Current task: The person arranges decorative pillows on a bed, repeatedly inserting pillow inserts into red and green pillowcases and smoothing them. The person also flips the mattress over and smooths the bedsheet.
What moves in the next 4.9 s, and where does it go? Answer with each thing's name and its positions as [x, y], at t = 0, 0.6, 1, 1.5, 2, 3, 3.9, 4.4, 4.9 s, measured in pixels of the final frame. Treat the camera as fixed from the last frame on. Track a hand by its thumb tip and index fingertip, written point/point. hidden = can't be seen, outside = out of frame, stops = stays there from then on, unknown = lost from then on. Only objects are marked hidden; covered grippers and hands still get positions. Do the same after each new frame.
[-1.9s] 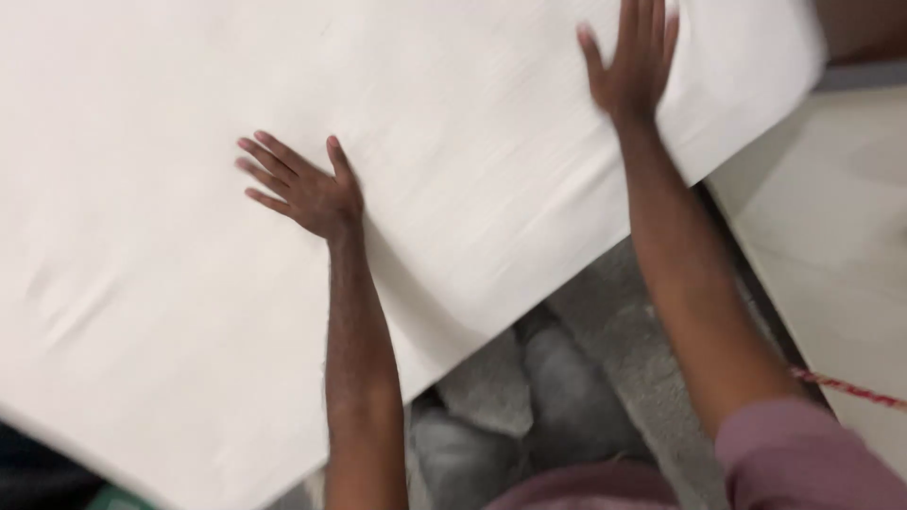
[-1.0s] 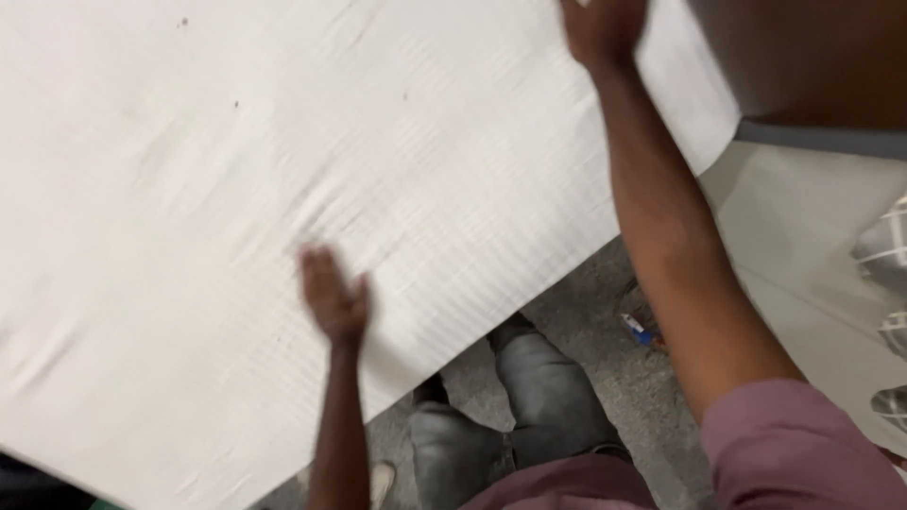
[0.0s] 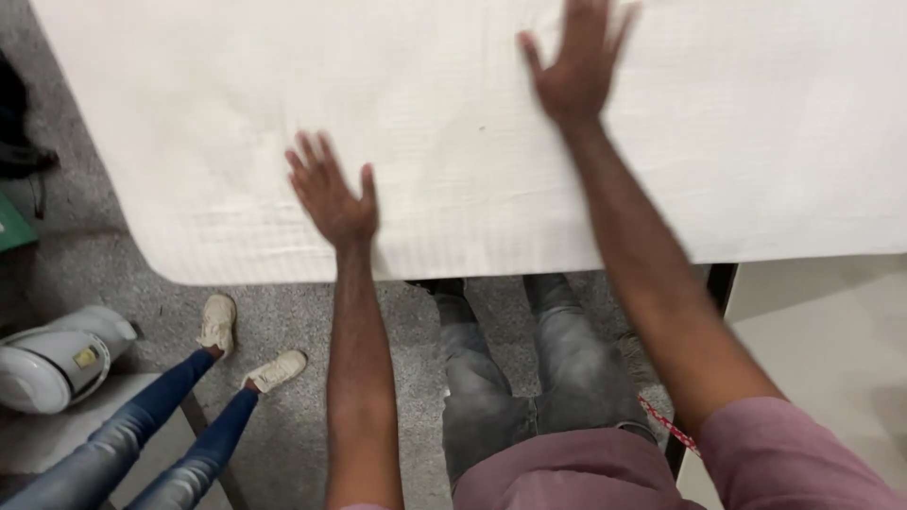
left hand: [369, 163]/[318, 136] [74, 186]/[41, 205] [221, 60]/[165, 20] [158, 86]/[104, 86] outside [188, 26]/outside outside outside unknown
right hand: [520, 33]/outside [378, 168]/[377, 131] outside [221, 99]/[215, 56] outside outside outside outside outside

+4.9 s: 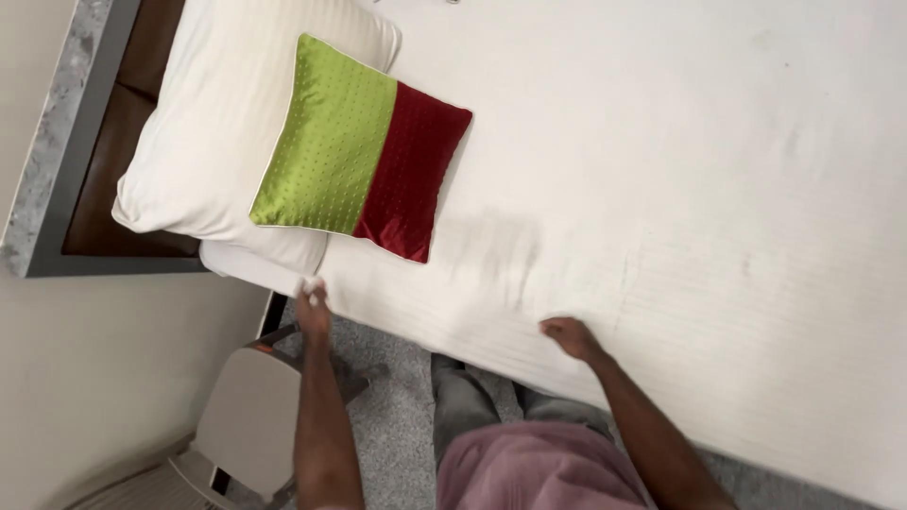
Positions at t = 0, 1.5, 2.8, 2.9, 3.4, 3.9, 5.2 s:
red and green cushion: [366, 153] [733, 286] [645, 271] [650, 264] [638, 287] [659, 294] [666, 318]
left hand: [319, 288]/[310, 292] [660, 180]/[628, 175] [629, 319]/[596, 297] [622, 280]/[614, 267] [591, 281]/[616, 272] [601, 307]/[619, 271] [582, 273]/[587, 257]
right hand: [544, 334]/[543, 328] [747, 376]/[810, 335] [648, 261]/[708, 228] [628, 273]/[676, 234] [634, 310]/[624, 290] [614, 285]/[613, 278] [776, 297]/[777, 318]

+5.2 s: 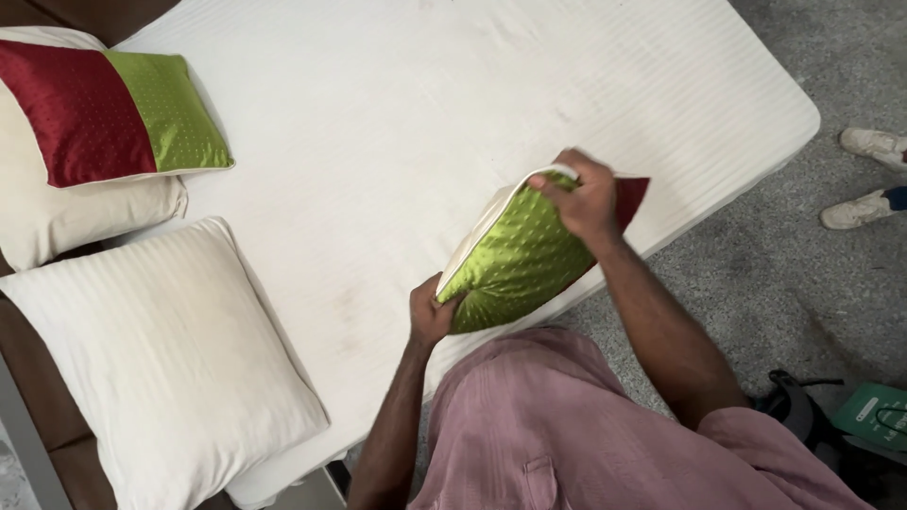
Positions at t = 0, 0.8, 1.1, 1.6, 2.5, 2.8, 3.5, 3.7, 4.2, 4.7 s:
red and green cushion: [527, 252] [482, 204] [498, 206] [493, 239] [506, 167] [513, 176] [474, 253] [461, 213] [449, 183] [439, 196]
left hand: [471, 291]/[460, 281] [418, 273]/[407, 264] [409, 273]/[372, 239] [402, 227]/[400, 234] [405, 205]/[387, 172] [469, 188]/[457, 179] [450, 239]/[428, 221] [425, 219]/[414, 200] [414, 167]/[410, 157] [413, 170]/[388, 136]
right hand: [531, 177]/[550, 182] [559, 244]/[555, 210] [582, 255]/[573, 207] [543, 218]/[593, 111] [674, 94]/[650, 101] [607, 89]/[602, 59] [493, 230]/[492, 210] [475, 178]/[481, 171] [449, 159]/[473, 142] [423, 141]/[454, 127]

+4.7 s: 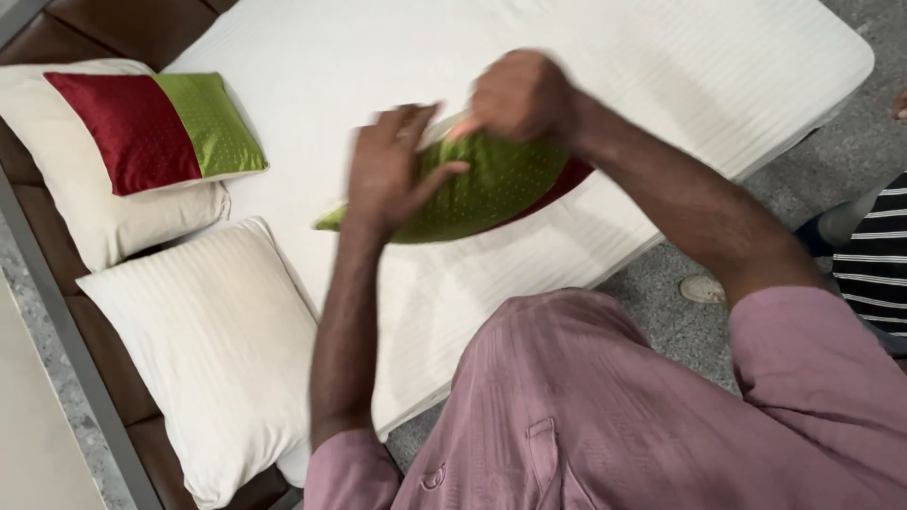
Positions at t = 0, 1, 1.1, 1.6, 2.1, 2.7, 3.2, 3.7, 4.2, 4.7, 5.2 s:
red and green cushion: [479, 184] [469, 173] [455, 176] [502, 186] [468, 214] [565, 180] [477, 208] [485, 209] [436, 223] [425, 208] [459, 206]
left hand: [452, 157]/[429, 123] [386, 115]/[406, 133] [368, 116]/[390, 137] [447, 172]/[454, 153] [393, 165]/[416, 204] [472, 171]/[483, 174] [400, 175]/[422, 166] [420, 179]/[437, 195] [337, 196]/[367, 216] [512, 218]/[466, 156] [376, 182]/[403, 217]
right hand: [463, 128]/[498, 111] [488, 110]/[511, 101] [496, 105]/[519, 102] [447, 164]/[485, 160] [529, 105]/[567, 112] [443, 159]/[477, 154] [518, 138]/[536, 149] [462, 200]/[474, 166] [521, 175]/[537, 148] [467, 202]/[489, 183] [521, 184]/[530, 161]

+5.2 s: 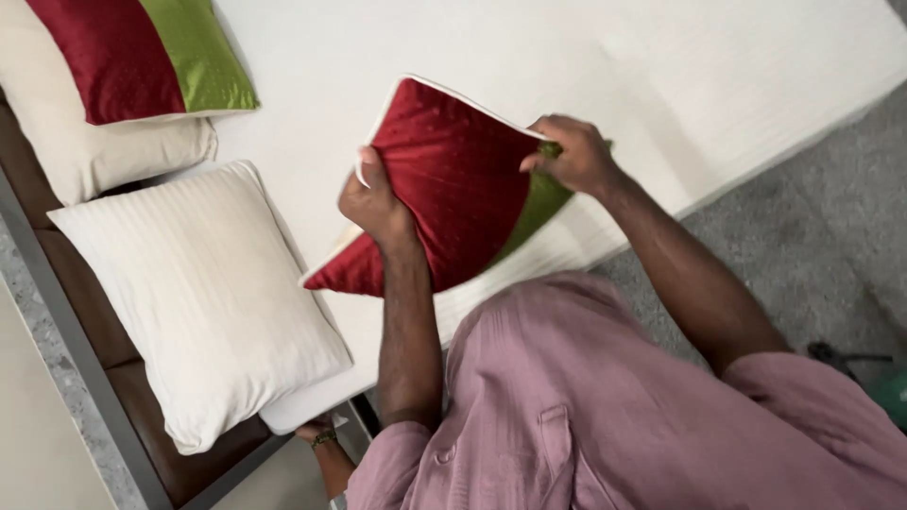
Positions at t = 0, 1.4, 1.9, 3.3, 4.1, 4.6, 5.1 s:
red and green cushion: [453, 187] [533, 157] [625, 122] [464, 167] [492, 163] [495, 163] [481, 156]
left hand: [369, 154]/[396, 194] [401, 169]/[381, 162] [534, 145]/[505, 130] [482, 255]/[455, 270] [488, 175]/[442, 175] [490, 175]/[443, 173] [466, 134]/[454, 118]
right hand: [518, 170]/[527, 147] [657, 185]/[645, 126] [684, 154]/[668, 117] [475, 162]/[465, 129] [500, 186]/[500, 141] [496, 164]/[510, 122] [462, 135]/[458, 118]

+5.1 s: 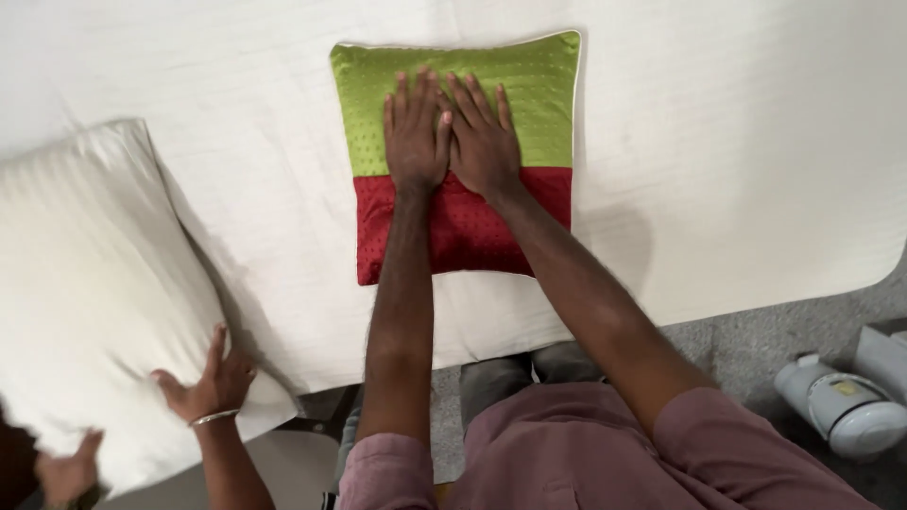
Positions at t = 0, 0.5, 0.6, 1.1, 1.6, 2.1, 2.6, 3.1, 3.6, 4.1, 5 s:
red and green cushion: [461, 159] [449, 157] [446, 154] [463, 160] [504, 170] [510, 144] [486, 167] [519, 174] [502, 187] [481, 186] [497, 205]
left hand: [447, 112]/[436, 75] [442, 123]/[394, 84] [437, 121]/[393, 85] [441, 128]/[398, 90] [501, 226]/[436, 198] [509, 214]/[445, 185] [572, 249]/[562, 218] [505, 141]/[456, 91] [498, 150]/[450, 105] [424, 130]/[378, 93] [481, 205]/[424, 171]
right hand: [442, 120]/[444, 83] [447, 122]/[482, 70] [445, 120]/[482, 68] [454, 135]/[486, 83] [501, 240]/[543, 186] [514, 231]/[548, 172] [577, 244]/[610, 207] [543, 165]/[602, 118] [527, 167]/[589, 126] [490, 133]/[520, 80] [510, 194]/[587, 157]

